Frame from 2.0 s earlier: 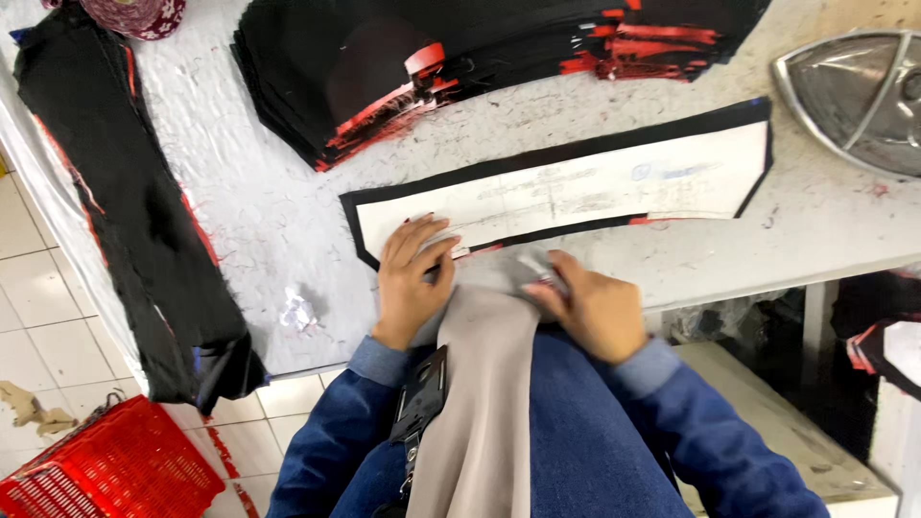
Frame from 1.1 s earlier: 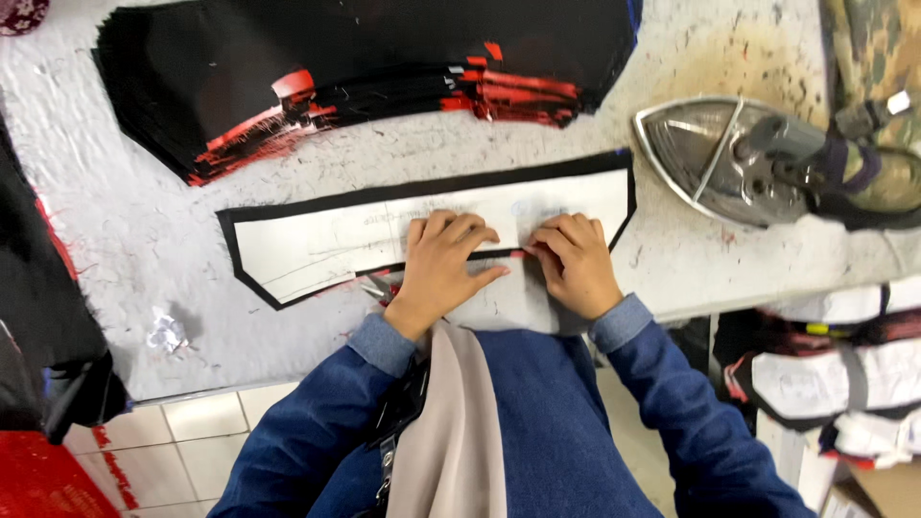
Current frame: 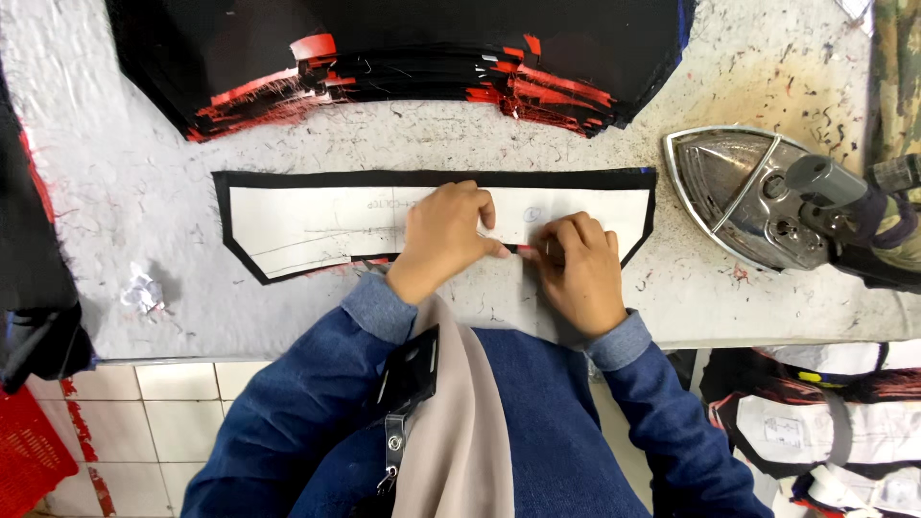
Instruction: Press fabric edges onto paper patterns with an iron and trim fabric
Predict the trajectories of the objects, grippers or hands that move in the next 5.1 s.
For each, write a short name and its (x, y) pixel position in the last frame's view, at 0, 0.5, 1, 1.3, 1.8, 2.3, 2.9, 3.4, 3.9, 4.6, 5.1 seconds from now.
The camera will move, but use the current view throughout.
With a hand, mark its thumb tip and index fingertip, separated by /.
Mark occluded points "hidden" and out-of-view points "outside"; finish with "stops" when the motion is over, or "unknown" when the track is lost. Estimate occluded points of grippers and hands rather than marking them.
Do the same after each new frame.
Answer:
steam iron: (792, 201) (775, 198) (659, 283) (602, 291) (600, 284) (601, 295) (571, 283) (572, 283) (560, 281) (528, 270) (497, 295)
white paper collar pattern: (432, 223) (425, 225) (420, 221) (422, 220) (425, 224) (421, 226) (421, 226) (420, 221) (420, 218) (411, 218) (402, 221)
black and red fabric piece: (435, 178) (423, 179) (418, 178) (424, 177) (421, 181) (418, 183) (420, 186) (421, 185) (423, 179) (414, 182) (406, 186)
left hand: (499, 249)/(486, 233) (501, 253)/(480, 234) (496, 251)/(478, 234) (488, 227)/(483, 225) (449, 257)/(433, 225) (448, 248)/(435, 225) (399, 344)/(394, 339) (423, 255)/(417, 250) (422, 248)/(402, 230) (386, 258)/(359, 244) (384, 253)/(355, 239)
right hand: (523, 250)/(543, 240) (792, 172)/(818, 178) (637, 355)/(653, 298) (541, 328)/(586, 304) (548, 311)/(601, 290) (553, 341)/(586, 304) (503, 313)/(556, 291) (504, 308)/(558, 282) (512, 346)/(563, 314) (457, 296)/(514, 263) (440, 351)/(483, 310)

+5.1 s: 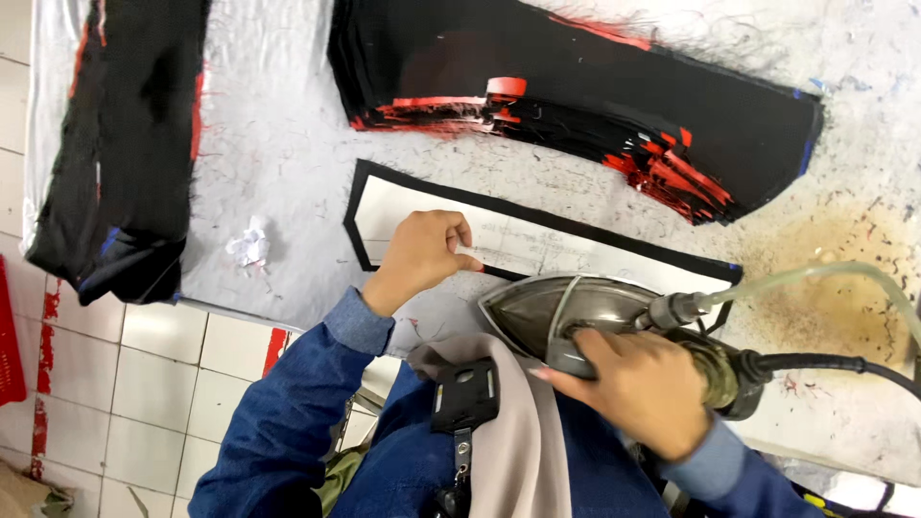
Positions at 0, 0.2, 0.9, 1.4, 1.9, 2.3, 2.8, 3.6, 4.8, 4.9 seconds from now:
steam iron: (604, 338) (585, 321) (600, 317) (554, 308) (540, 290) (595, 285) (791, 333) (885, 339) stops
white paper collar pattern: (525, 248) (523, 240) (518, 240) (513, 237) (469, 218) (458, 220) (549, 251) (560, 249) (459, 313) (487, 378)
black and red fabric piece: (540, 217) (536, 214) (529, 217) (521, 216) (526, 219) (514, 211) (583, 221) (610, 224) (585, 271) (585, 271)
left hand: (484, 270)/(463, 250) (460, 246)/(456, 247) (461, 262)/(436, 242) (444, 247)/(435, 240) (390, 268)/(359, 257) (438, 272)/(422, 250) (469, 259)/(443, 230) (463, 250)/(453, 234) (332, 270)/(339, 237) (329, 245)/(323, 220)
right hand: (536, 375)/(587, 348) (510, 332)/(568, 318) (546, 319)/(586, 298) (480, 325)/(535, 311) (465, 288)/(514, 270) (527, 279)/(574, 272) (768, 300)/(794, 306) (622, 290)/(685, 260) (684, 354)/(677, 317) (656, 382)/(637, 346)

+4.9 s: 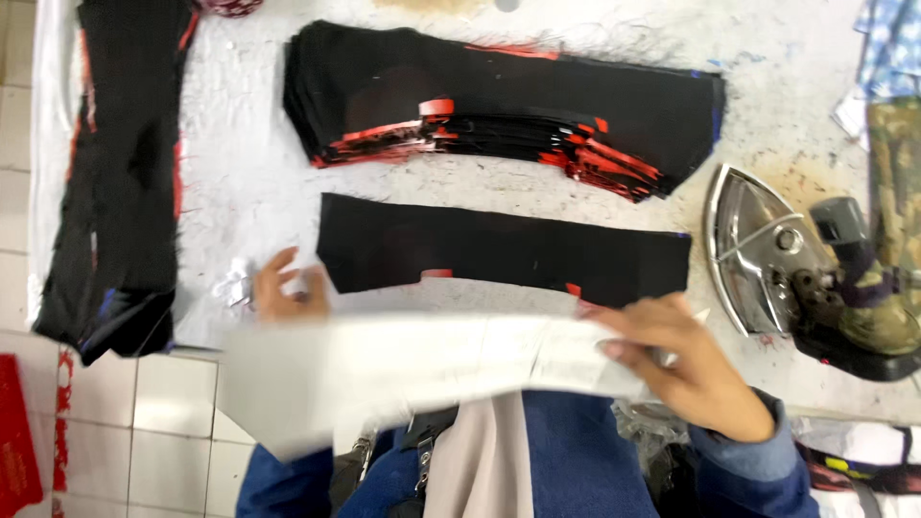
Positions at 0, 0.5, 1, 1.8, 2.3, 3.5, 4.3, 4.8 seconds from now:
white paper collar pattern: (446, 363) (479, 361) stops
black and red fabric piece: (504, 252) (507, 250) (557, 102) (513, 82) stops
black and red fabric piece: (127, 165) (127, 165) (127, 165) (60, 185) outside (329, 374) (334, 365) (354, 397)
small white sticker: hidden hidden hidden hidden hidden (428, 372) (434, 405) (416, 354)
left hand: (306, 279)/(298, 257) (353, 247)/(329, 247) (299, 106)/(297, 89) (122, 267)/(95, 286) (102, 291)/(111, 304) (414, 387)/(418, 377) (416, 412)/(427, 423) (400, 375)/(410, 391)
right hand: (604, 344)/(581, 314) (642, 287)/(688, 276) (722, 134)/(756, 137) unknown

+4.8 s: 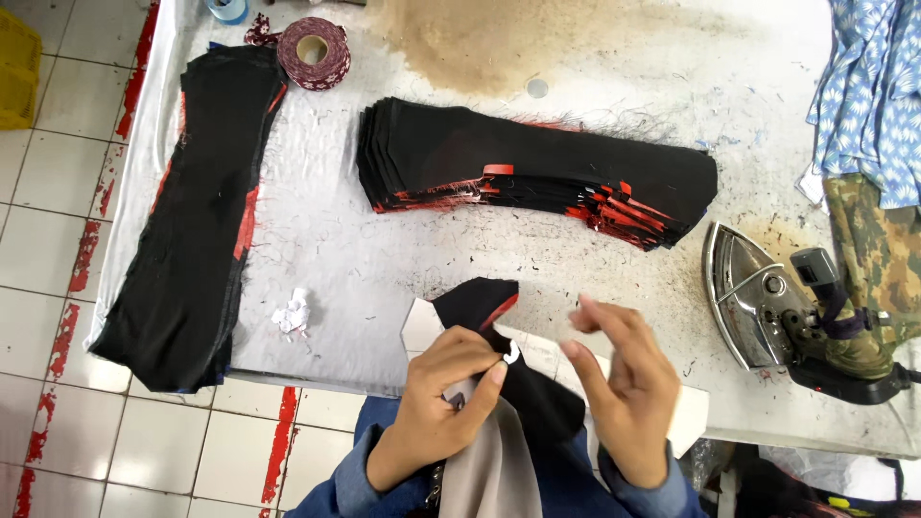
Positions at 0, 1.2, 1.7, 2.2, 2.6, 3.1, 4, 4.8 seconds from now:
black and red fabric piece: (511, 360) (497, 331) (495, 334) (497, 335) (493, 354) (491, 342) (483, 331) (487, 329)
small white sticker: (511, 353) hidden (524, 395) (521, 377) (518, 387) (517, 365) (507, 363) (514, 368)
left hand: (502, 367)/(504, 385) (515, 393)/(508, 404) (518, 398)/(514, 409) (513, 393)/(511, 405) (508, 393)/(505, 401) (505, 374)/(506, 377) (498, 372)/(503, 376) (506, 375)/(511, 376)
right hand: (561, 353)/(565, 321) (527, 403)/(525, 390) (528, 423)/(527, 393) (537, 375)/(533, 385) (531, 402)/(524, 367) (529, 382)/(524, 366) (517, 383)/(512, 369) (523, 387)/(521, 373)

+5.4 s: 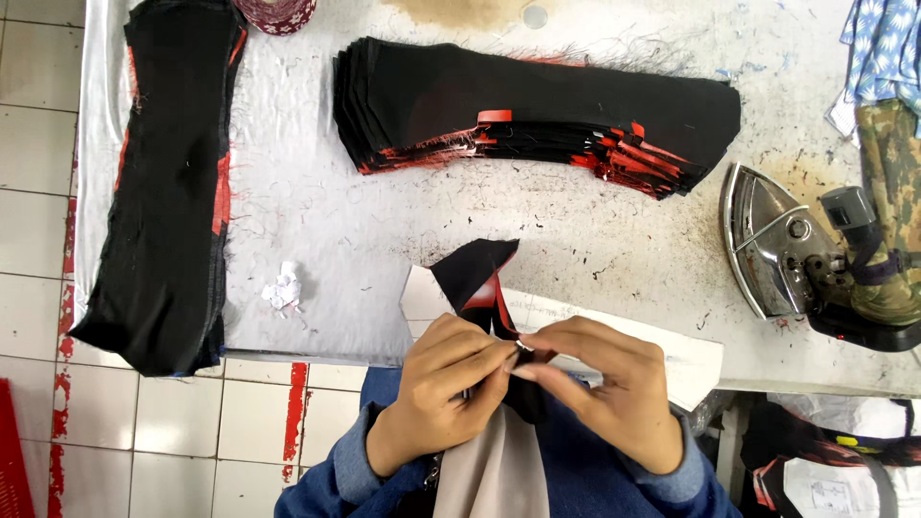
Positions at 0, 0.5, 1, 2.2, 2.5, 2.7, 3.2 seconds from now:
black and red fabric piece: (489, 305) (498, 302) (497, 293) (436, 296) (368, 288) (360, 292) (360, 292)
small white sticker: (524, 347) (531, 329) (529, 301) hidden hidden hidden hidden
left hand: (509, 355)/(516, 351) (520, 342)/(527, 340) (512, 333)/(517, 334) (415, 300)/(426, 296) (380, 298)/(376, 271) (416, 358)/(433, 345) (392, 342)/(389, 345)
right hand: (525, 370)/(526, 346) (544, 318)/(541, 333) (538, 300)/(533, 303) (539, 255)/(542, 264) (482, 334)/(496, 228) (426, 365)/(439, 249) (409, 354)/(412, 290)

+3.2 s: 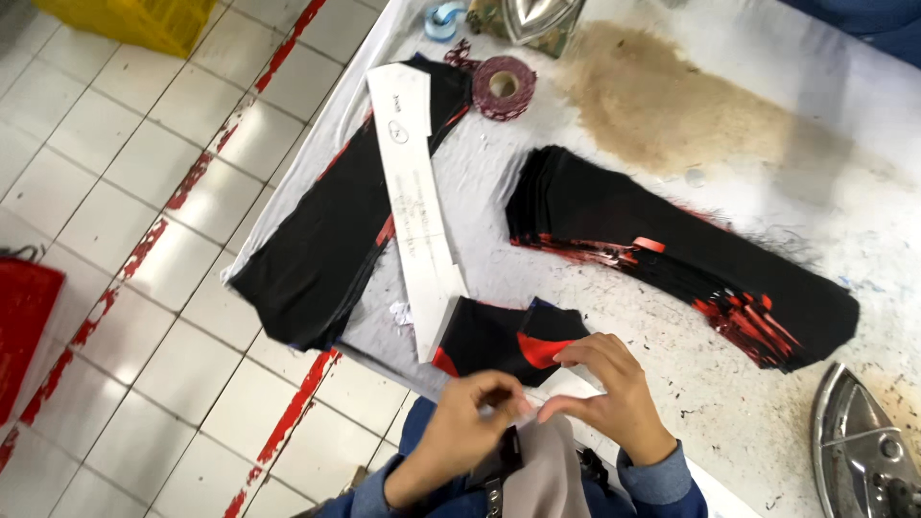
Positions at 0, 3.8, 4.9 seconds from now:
black and red fabric piece: (507, 341) hidden (625, 351)
left hand: (521, 398)/(518, 400) (710, 452)/(720, 423) (604, 399)/(632, 351)
right hand: (538, 415)/(558, 361) outside (645, 418)/(653, 414)

